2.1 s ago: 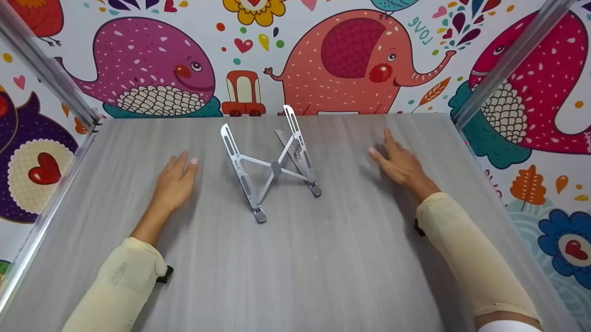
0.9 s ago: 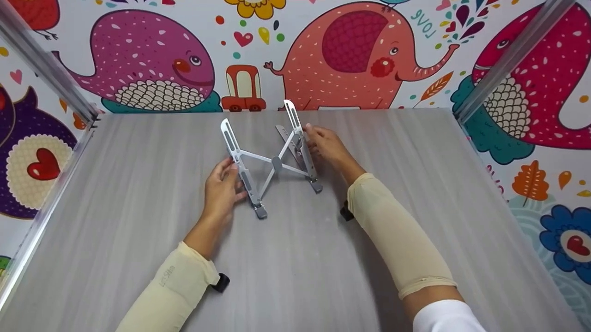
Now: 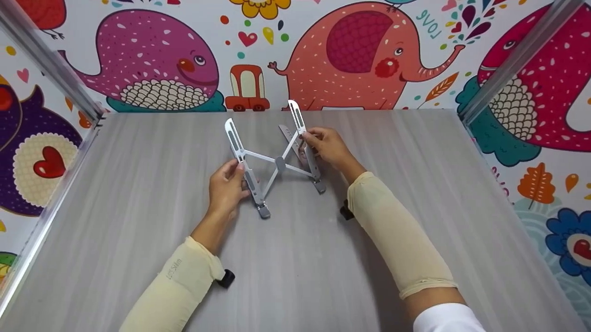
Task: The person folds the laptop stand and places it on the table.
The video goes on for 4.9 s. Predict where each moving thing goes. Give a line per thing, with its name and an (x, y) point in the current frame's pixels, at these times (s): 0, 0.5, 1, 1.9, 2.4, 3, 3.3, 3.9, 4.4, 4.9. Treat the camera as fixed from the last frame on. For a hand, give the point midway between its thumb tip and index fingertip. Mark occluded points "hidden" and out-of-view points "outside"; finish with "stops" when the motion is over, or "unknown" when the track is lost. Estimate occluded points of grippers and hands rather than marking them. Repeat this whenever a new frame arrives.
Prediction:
silver folding laptop stand: (280, 164) (291, 164) (313, 170) (317, 172) (316, 172) (316, 170) (316, 168) (315, 166) stops
left hand: (243, 166) (253, 160) (277, 159) (282, 164) (284, 164) (285, 165) (286, 165) (290, 164) (294, 165) (301, 166)
right hand: (301, 140) (317, 145) (342, 157) (346, 162) (344, 162) (342, 163) (340, 162) (336, 163) (329, 164) (324, 165)

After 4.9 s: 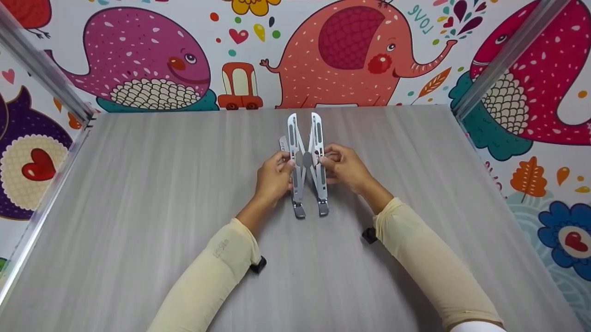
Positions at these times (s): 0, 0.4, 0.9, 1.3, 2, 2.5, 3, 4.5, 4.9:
left hand: (295, 164) (297, 164) (300, 164) (300, 164) (301, 164) (299, 166) (307, 203) stops
right hand: (319, 163) (314, 164) (311, 164) (309, 165) (309, 164) (309, 159) (313, 126) (296, 121) (298, 121)

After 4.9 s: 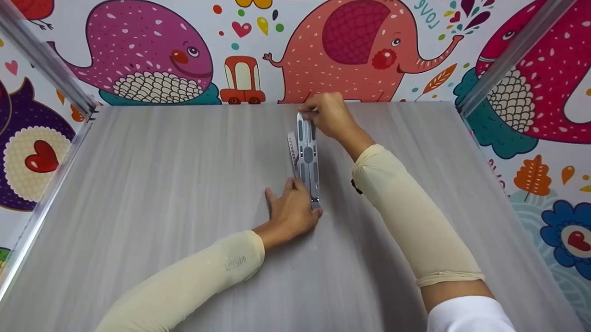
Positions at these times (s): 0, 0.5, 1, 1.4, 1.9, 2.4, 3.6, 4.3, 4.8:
silver folding laptop stand: (308, 154) (316, 155) (318, 157) stops
left hand: (310, 198) (310, 201) (307, 201) (305, 198) (302, 199) (301, 199) (298, 197) (289, 207) (291, 212)
right hand: (300, 116) (315, 115) (322, 118) (327, 120) (332, 122) (335, 125) (340, 125) (345, 120) (334, 154)

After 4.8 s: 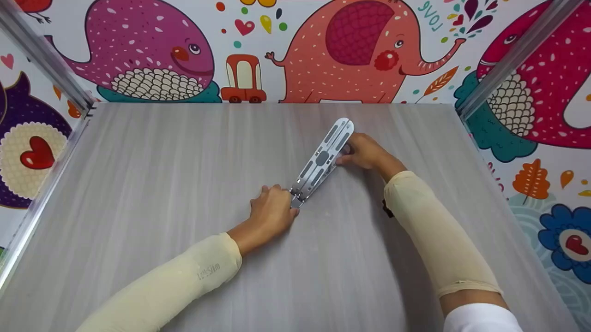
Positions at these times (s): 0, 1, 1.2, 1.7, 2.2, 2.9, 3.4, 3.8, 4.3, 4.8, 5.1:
left hand: (292, 213) (291, 209) (289, 208) (277, 191) (272, 172) (271, 161) (274, 159) (272, 159) (274, 159) (297, 162) (299, 162)
right hand: (335, 155) (337, 161) (337, 160) (345, 168) (348, 180) (347, 199) (343, 204) (342, 205) (342, 202) (338, 192) (339, 199)

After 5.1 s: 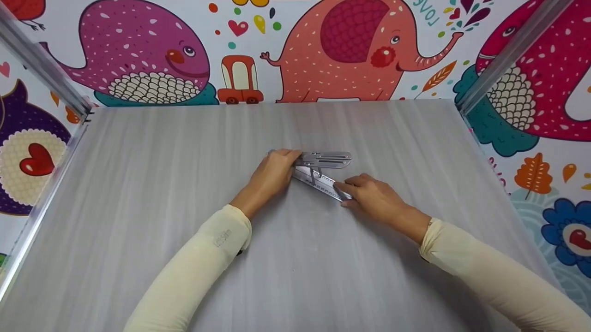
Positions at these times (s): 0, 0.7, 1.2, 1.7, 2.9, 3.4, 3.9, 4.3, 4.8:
left hand: (296, 162) (298, 162) (301, 160) (305, 158) (313, 163) (309, 159) (287, 156) (281, 162) (286, 164)
right hand: (338, 199) (336, 205) (332, 215) (329, 221) (307, 230) (312, 230) (335, 183) (335, 173) (331, 174)

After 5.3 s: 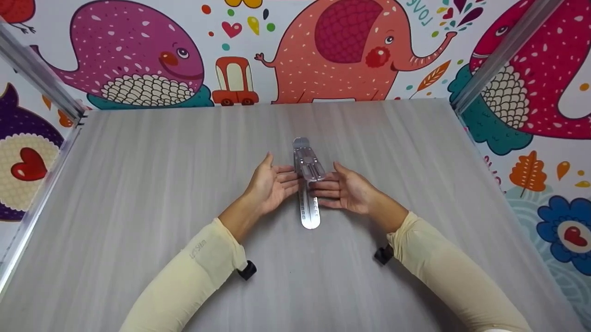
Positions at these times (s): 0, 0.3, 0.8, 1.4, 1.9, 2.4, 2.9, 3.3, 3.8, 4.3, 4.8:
left hand: (283, 165) (283, 163) (282, 157) (281, 155) (284, 158) (291, 165) (309, 202) (307, 218) (310, 215) (309, 197) (309, 197)
right hand: (325, 175) (324, 173) (323, 166) (324, 162) (313, 179) (312, 187) (314, 211) (314, 219) (312, 215) (312, 198) (313, 198)

